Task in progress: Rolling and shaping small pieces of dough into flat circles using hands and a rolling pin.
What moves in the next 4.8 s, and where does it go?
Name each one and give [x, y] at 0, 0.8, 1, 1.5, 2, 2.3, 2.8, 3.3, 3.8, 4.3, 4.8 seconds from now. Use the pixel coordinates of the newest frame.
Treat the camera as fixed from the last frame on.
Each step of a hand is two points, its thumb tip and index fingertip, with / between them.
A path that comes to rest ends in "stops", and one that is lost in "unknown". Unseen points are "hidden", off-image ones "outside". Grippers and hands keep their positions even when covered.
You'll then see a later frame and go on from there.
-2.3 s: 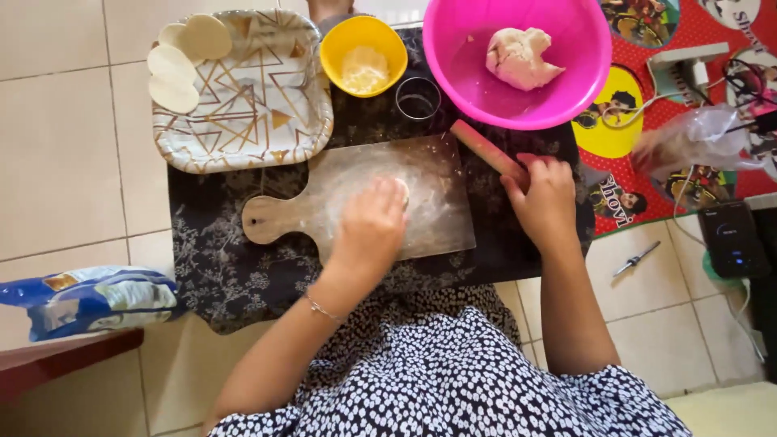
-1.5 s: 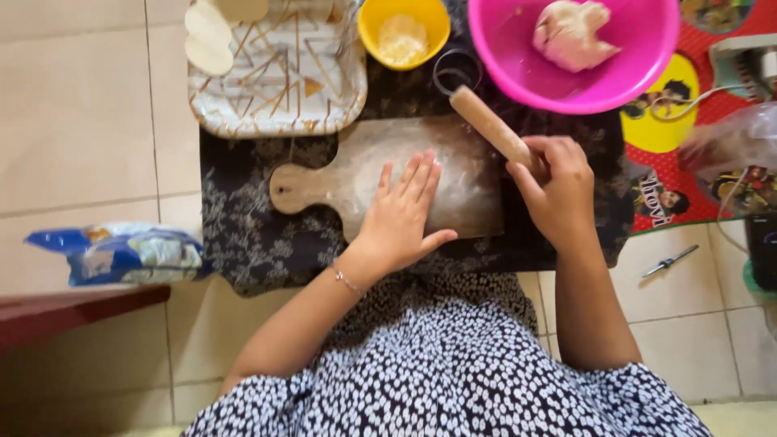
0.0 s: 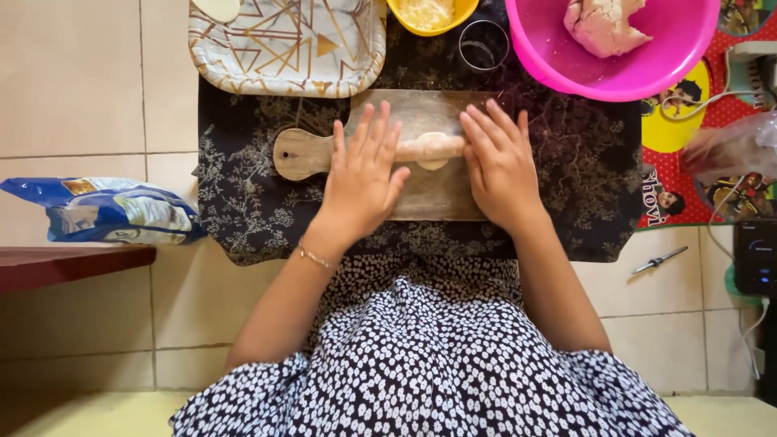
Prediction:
wooden rolling pin: [427, 148] [429, 152] [430, 142] [433, 170] [434, 166] [434, 164] [438, 163] [510, 141] [508, 145] [513, 147] [496, 137]
small flat dough round: [432, 151] [432, 151] [432, 151] [432, 151] [432, 151] [432, 151] [432, 151] [432, 151] [440, 161] [446, 126] [430, 155]
left hand: [410, 168]/[398, 120] [402, 170]/[395, 118] [403, 151]/[390, 97] [407, 209]/[400, 157] [414, 185]/[402, 134] [413, 182]/[402, 136] [416, 181]/[397, 132] [426, 188]/[398, 128] [440, 176]/[426, 134] [439, 131]/[440, 119] [450, 168]/[452, 162]
right hand: [464, 147]/[461, 115] [470, 163]/[464, 121] [465, 145]/[467, 101] [466, 200]/[465, 155] [462, 182]/[470, 138] [459, 175]/[467, 135] [461, 178]/[469, 152] [511, 181]/[532, 175] [514, 179]/[543, 185] [526, 179]/[538, 187] [511, 170]/[522, 174]

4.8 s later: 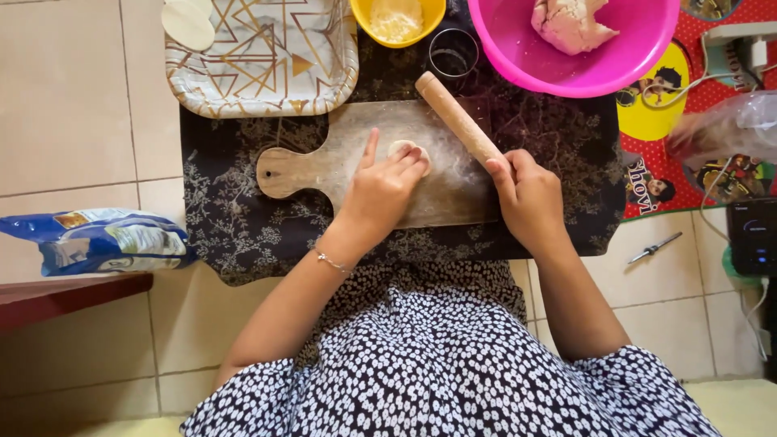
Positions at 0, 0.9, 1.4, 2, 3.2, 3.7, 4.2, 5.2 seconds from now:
wooden rolling pin: [470, 134] [412, 144] [411, 143] [410, 165] [414, 174] [415, 144] [410, 180] [434, 192]
small flat dough round: [408, 155] [405, 150] [405, 150] [405, 150] [405, 150] [407, 144] [400, 153] [418, 169]
left hand: [427, 166]/[429, 160] [397, 168]/[359, 113] [381, 166]/[366, 121] [383, 204]/[372, 167] [382, 218]/[376, 182] [382, 160]/[365, 124] [370, 199]/[363, 173] [409, 166]/[390, 159]
right hand: [486, 163]/[499, 167] [442, 160]/[450, 130] [449, 148]/[446, 114] [450, 191]/[447, 153] [445, 223]/[451, 173] [441, 156]/[446, 108] [448, 203]/[447, 169] [469, 199]/[463, 180]

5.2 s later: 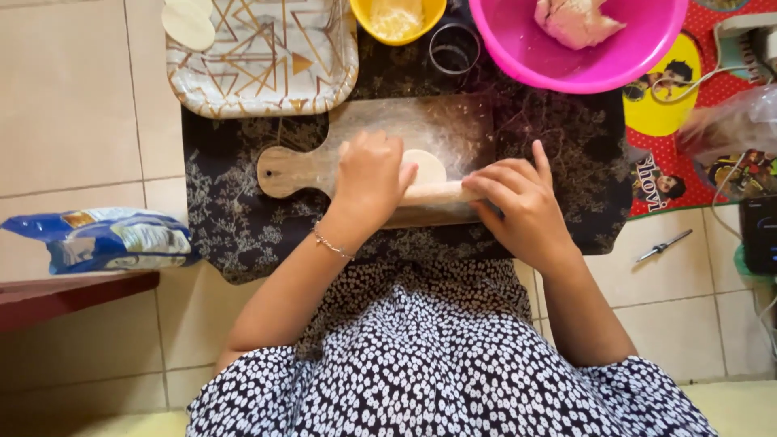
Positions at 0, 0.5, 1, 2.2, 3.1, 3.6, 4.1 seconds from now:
wooden rolling pin: [437, 193] [410, 174] [423, 178] [413, 170] [415, 189] [413, 157] [418, 171]
left hand: [412, 168]/[393, 161] [376, 152]/[357, 124] [390, 169]/[359, 119] [407, 182]/[375, 123] [417, 233]/[383, 167] [408, 157]/[370, 92] [413, 197]/[379, 135]
right hand: [473, 199]/[466, 180] [450, 183]/[444, 162] [476, 153]/[464, 135] [437, 160]/[437, 131] [438, 199]/[442, 152] [438, 132]/[447, 89] [439, 171]/[445, 126]

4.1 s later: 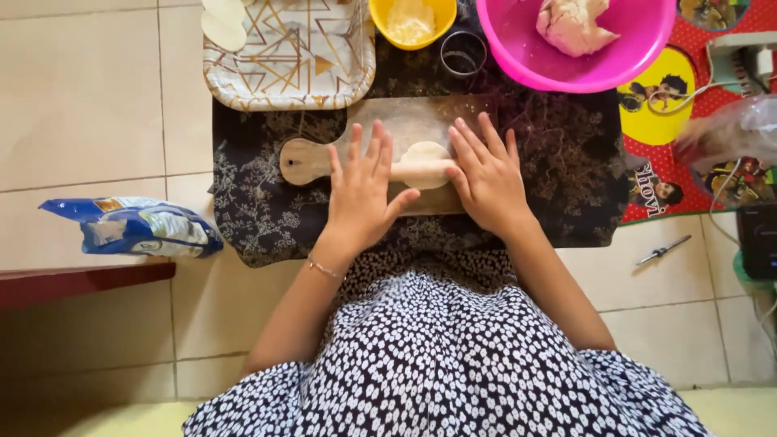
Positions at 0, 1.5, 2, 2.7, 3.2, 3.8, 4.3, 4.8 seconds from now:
wooden rolling pin: [425, 170] [424, 169] [423, 160] [426, 151] [424, 184] [428, 171] [428, 188] [429, 161]
left hand: [420, 195]/[389, 135] [405, 188]/[388, 145] [397, 177]/[389, 125] [404, 161]/[397, 111] [404, 232]/[401, 182] [398, 195]/[394, 147] [399, 235]/[399, 186] [401, 164]/[392, 127]
right hand: [445, 170]/[452, 128] [440, 179]/[459, 133] [441, 167]/[452, 123] [436, 154]/[454, 109] [445, 221]/[458, 170] [444, 188]/[459, 145] [448, 228]/[464, 179] [446, 169]/[464, 120]

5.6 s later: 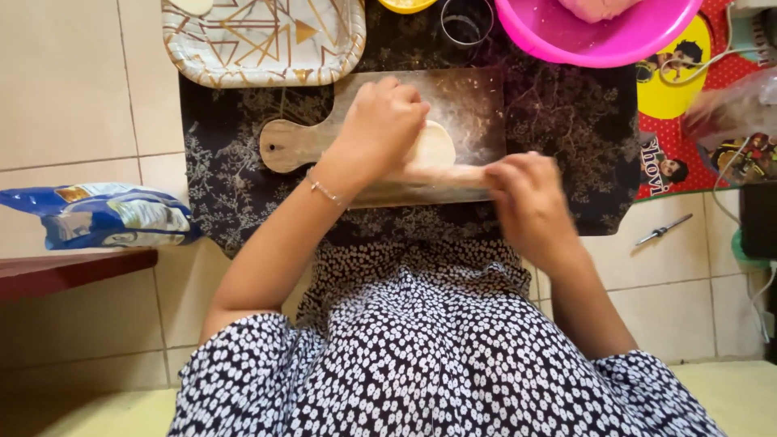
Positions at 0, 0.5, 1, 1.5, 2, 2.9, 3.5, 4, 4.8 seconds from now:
wooden rolling pin: [455, 176] [548, 147] [548, 143] [545, 134] [546, 129] [547, 123] stops
small flat dough round: [430, 147] [424, 150] [424, 152] [399, 68] [426, 123] [378, 98] [373, 110] stops
left hand: [419, 123]/[417, 112] [425, 122]/[421, 112] [421, 129]/[426, 125] [397, 68]/[401, 62] [438, 154]/[444, 131] [357, 86]/[364, 67] [356, 110]/[360, 93] [358, 110]/[360, 92] [350, 113]/[353, 95]
right hand: [496, 187]/[490, 170] [588, 181]/[597, 152] [587, 176]/[596, 147] [579, 169]/[588, 142] [581, 167]/[590, 140] [518, 158]/[524, 125] [414, 174]/[418, 124] [408, 184]/[427, 123] [393, 189]/[413, 131]

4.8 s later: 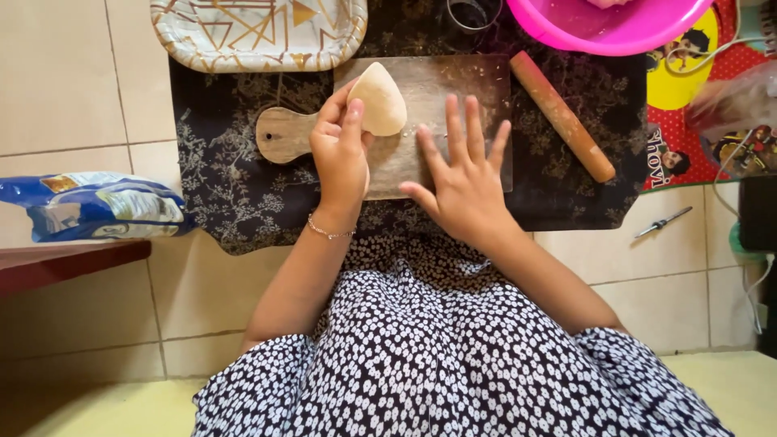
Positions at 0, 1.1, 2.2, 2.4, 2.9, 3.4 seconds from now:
small flat dough round: [378, 101] [334, 97] [347, 107] [350, 109] [347, 112] [330, 105]
left hand: [357, 104]/[360, 85] [309, 102]/[309, 81] [314, 112]/[317, 90] [317, 112]/[320, 90] [313, 116]/[317, 95] [307, 111]/[309, 87]
right hand: [400, 184]/[422, 122] [399, 160]/[433, 94] [552, 34]/[550, 24] outside/[598, 3] [444, 145]/[450, 140] [402, 114]/[407, 123]

